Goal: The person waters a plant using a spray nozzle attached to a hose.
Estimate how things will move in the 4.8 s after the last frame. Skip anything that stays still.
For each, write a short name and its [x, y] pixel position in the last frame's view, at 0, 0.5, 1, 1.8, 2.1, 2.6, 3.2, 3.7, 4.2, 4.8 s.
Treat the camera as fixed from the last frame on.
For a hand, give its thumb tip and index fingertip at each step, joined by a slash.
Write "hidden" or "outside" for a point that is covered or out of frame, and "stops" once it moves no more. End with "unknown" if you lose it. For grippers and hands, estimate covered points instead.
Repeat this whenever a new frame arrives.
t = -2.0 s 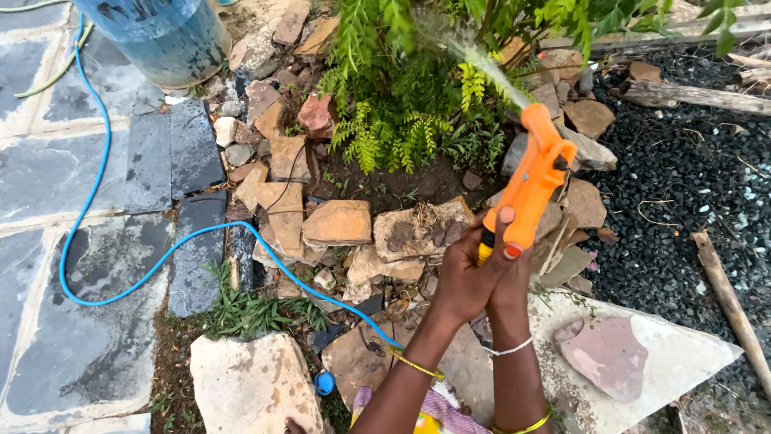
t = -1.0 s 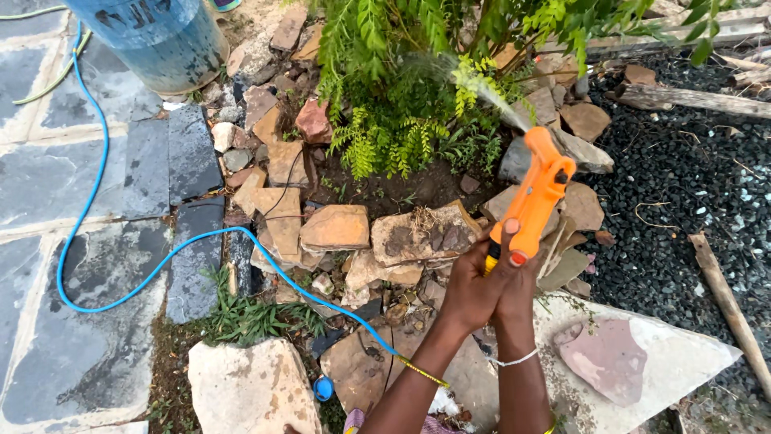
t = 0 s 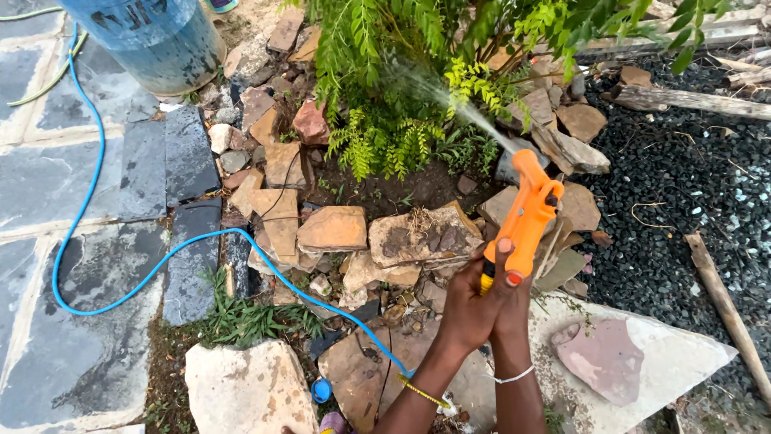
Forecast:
orange spray nozzle: [525, 215] [563, 215] [524, 209] [531, 209] [530, 210] [576, 210] [609, 209] [619, 149] outside outside
blue hose: [164, 259] [161, 263] [155, 264] [155, 266] [155, 265] [152, 269] [143, 271] [126, 279] [70, 313] [37, 343]
left hand: [514, 273]/[513, 270] [544, 277]/[543, 270] [519, 268]/[512, 273] [523, 273]/[515, 275] [522, 272]/[514, 278] [562, 278]/[554, 256] [589, 311]/[548, 258] [592, 269]/[554, 219] [671, 258]/[599, 146] [692, 239]/[617, 135]
right hand: [505, 247]/[492, 247] [535, 245]/[515, 250] [504, 239]/[488, 245] [509, 241]/[491, 246] [508, 240]/[491, 241] [548, 239]/[520, 250] [566, 247]/[524, 238] [608, 221]/[519, 180] [648, 198]/[671, 49] [651, 159]/outside

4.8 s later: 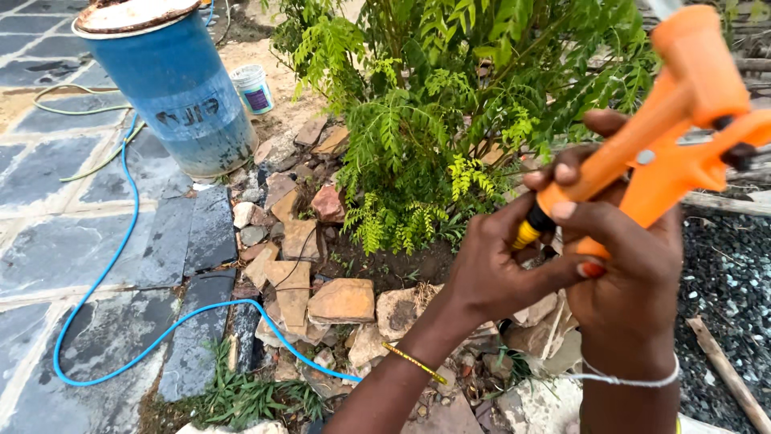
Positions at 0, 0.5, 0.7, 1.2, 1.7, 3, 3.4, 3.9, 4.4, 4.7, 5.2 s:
orange spray nozzle: [651, 145] [684, 172] [672, 164] [672, 167] [711, 208] [654, 270] [686, 276] [620, 220] [561, 195] [521, 197] [584, 236]
blue hose: [172, 328] [176, 329] [178, 329] [178, 332] [182, 332] [190, 314] [194, 305] [195, 300] [195, 295] [199, 290] [197, 297]
left hand: [609, 266]/[569, 207] [614, 273]/[586, 226] [618, 279]/[583, 215] [617, 263]/[566, 196] [636, 302]/[606, 216] [609, 342]/[570, 283] [618, 357]/[572, 282] [564, 306]/[524, 248] [534, 278]/[509, 251] [504, 276]/[494, 244] [550, 309]/[533, 272]
right hand: [573, 215]/[598, 123] [592, 216]/[643, 145] [592, 225]/[632, 142] [587, 219]/[631, 142] [621, 244]/[683, 174] [587, 295]/[630, 241] [606, 296]/[677, 241] [544, 259]/[584, 192] [507, 237]/[538, 172] [482, 245]/[496, 176] [536, 268]/[564, 210]

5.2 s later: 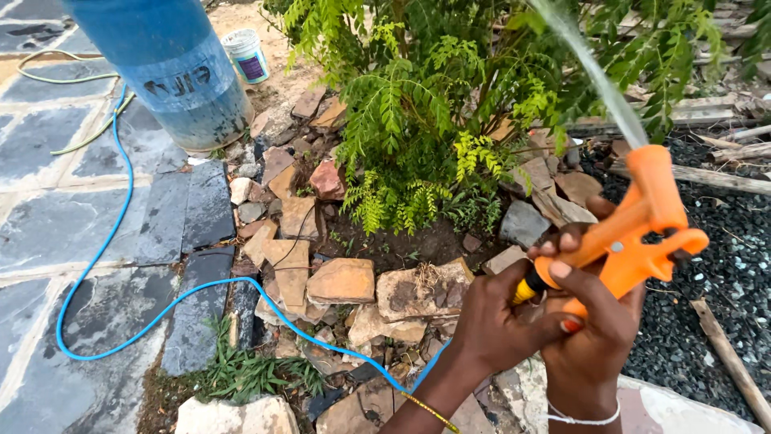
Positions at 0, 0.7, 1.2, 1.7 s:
orange spray nozzle: [620, 235] [634, 249] [608, 259] [640, 285]
blue hose: [173, 301] [191, 303] [200, 303] [207, 304]
left hand: [578, 319]/[553, 271] [589, 323]/[571, 306] [580, 326]/[563, 324] [594, 351]/[568, 321]
right hand: [562, 272]/[597, 203] [583, 275]/[618, 221] [572, 276]/[588, 239] [592, 303]/[624, 258]

